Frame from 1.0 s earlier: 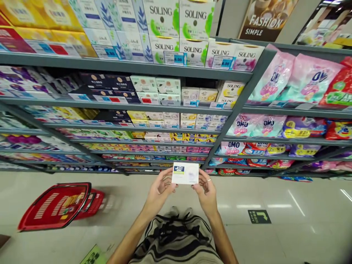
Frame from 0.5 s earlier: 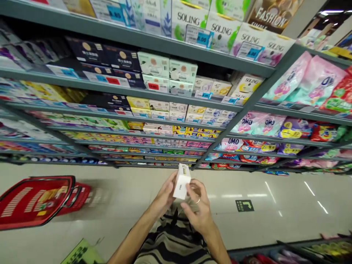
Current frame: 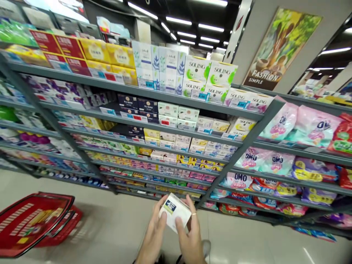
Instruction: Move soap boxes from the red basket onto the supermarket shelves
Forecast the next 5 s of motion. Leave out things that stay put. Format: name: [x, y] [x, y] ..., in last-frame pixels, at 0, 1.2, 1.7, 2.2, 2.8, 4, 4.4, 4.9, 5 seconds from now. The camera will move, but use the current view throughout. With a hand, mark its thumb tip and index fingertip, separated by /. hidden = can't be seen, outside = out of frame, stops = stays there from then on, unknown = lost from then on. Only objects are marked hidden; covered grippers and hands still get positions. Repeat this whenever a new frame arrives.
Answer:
white soap box with navy and green label: [175, 213] [166, 219] [165, 263] [107, 241] outside outside outside outside outside
left hand: [165, 210]/[166, 196] [151, 248]/[162, 204] outside/[154, 241] outside/[102, 224] outside outside/[3, 231] outside/[4, 228] outside/[9, 227] outside/[3, 234]

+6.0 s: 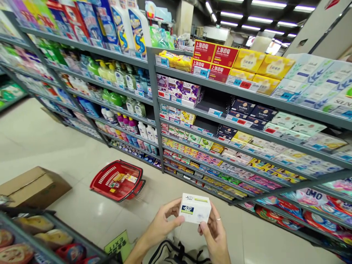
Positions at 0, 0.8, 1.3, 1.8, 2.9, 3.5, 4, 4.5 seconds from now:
white soap box with navy and green label: [195, 209] [234, 232] outside outside outside outside outside outside
left hand: [185, 218]/[187, 197] [230, 245]/[225, 215] outside/[270, 250] outside/[295, 260] outside/[351, 261] outside outside outside
right hand: [205, 220]/[209, 202] [244, 247]/[244, 224] outside/[299, 259] outside outside outside outside outside

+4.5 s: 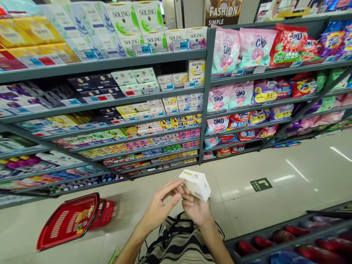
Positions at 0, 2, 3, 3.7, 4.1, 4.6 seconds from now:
white soap box with navy and green label: [196, 184] [173, 215] [163, 210] [173, 207] [163, 210] [164, 208]
left hand: [180, 195]/[185, 181] [162, 220]/[173, 219] [160, 231]/[156, 200] [165, 229]/[163, 199] [151, 234]/[156, 204] [145, 215]/[165, 215]
right hand: [193, 184]/[187, 185] [171, 247]/[173, 193] [165, 227]/[174, 190] [174, 221]/[183, 190] [169, 220]/[174, 190] [169, 217]/[174, 188]

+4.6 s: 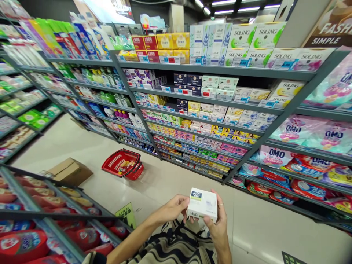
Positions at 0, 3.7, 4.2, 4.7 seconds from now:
white soap box with navy and green label: [202, 205] [206, 202] [209, 201] [210, 202]
right hand: [205, 216]/[212, 192] [218, 195]/[208, 194] [225, 198]/[214, 194] [230, 199]/[216, 194]

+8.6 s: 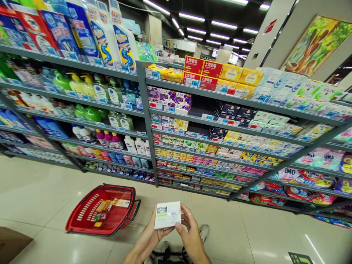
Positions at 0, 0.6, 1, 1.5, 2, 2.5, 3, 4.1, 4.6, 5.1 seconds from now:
white soap box with navy and green label: [168, 215] [168, 217] [170, 217] [168, 218] [169, 219] [170, 220] [169, 221] [180, 221] [206, 217] [268, 233]
left hand: [161, 207]/[173, 207] [159, 208]/[173, 209] [161, 207]/[176, 210] [159, 208]/[174, 210] [164, 211]/[174, 209] [163, 211]/[172, 210] [163, 212]/[171, 210] [177, 212]/[181, 209] [203, 205]/[204, 210] [263, 227]/[247, 221]
right hand: [177, 223]/[180, 204] [177, 225]/[180, 207] [179, 226]/[182, 207] [177, 226]/[181, 207] [180, 229]/[183, 209] [178, 230]/[182, 210] [178, 232]/[183, 211] [187, 235]/[194, 213] [216, 238]/[220, 216] [287, 238]/[268, 221]

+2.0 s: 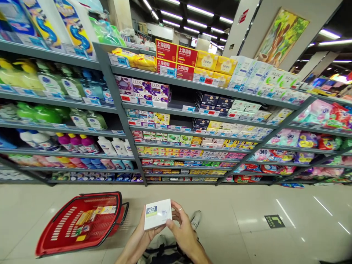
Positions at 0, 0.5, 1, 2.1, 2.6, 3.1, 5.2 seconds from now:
white soap box with navy and green label: [158, 214] [159, 215] [158, 216] [169, 214] [194, 204] [248, 205] [249, 202]
left hand: [151, 207]/[162, 204] [150, 208]/[161, 205] [151, 209]/[160, 205] [166, 206]/[170, 202] [191, 194]/[193, 198] [243, 202]/[231, 199] unknown
right hand: [168, 221]/[171, 202] [167, 222]/[171, 203] [168, 224]/[171, 204] [177, 225]/[182, 203] [204, 220]/[208, 200] [262, 206]/[247, 196] [264, 207]/[247, 195]

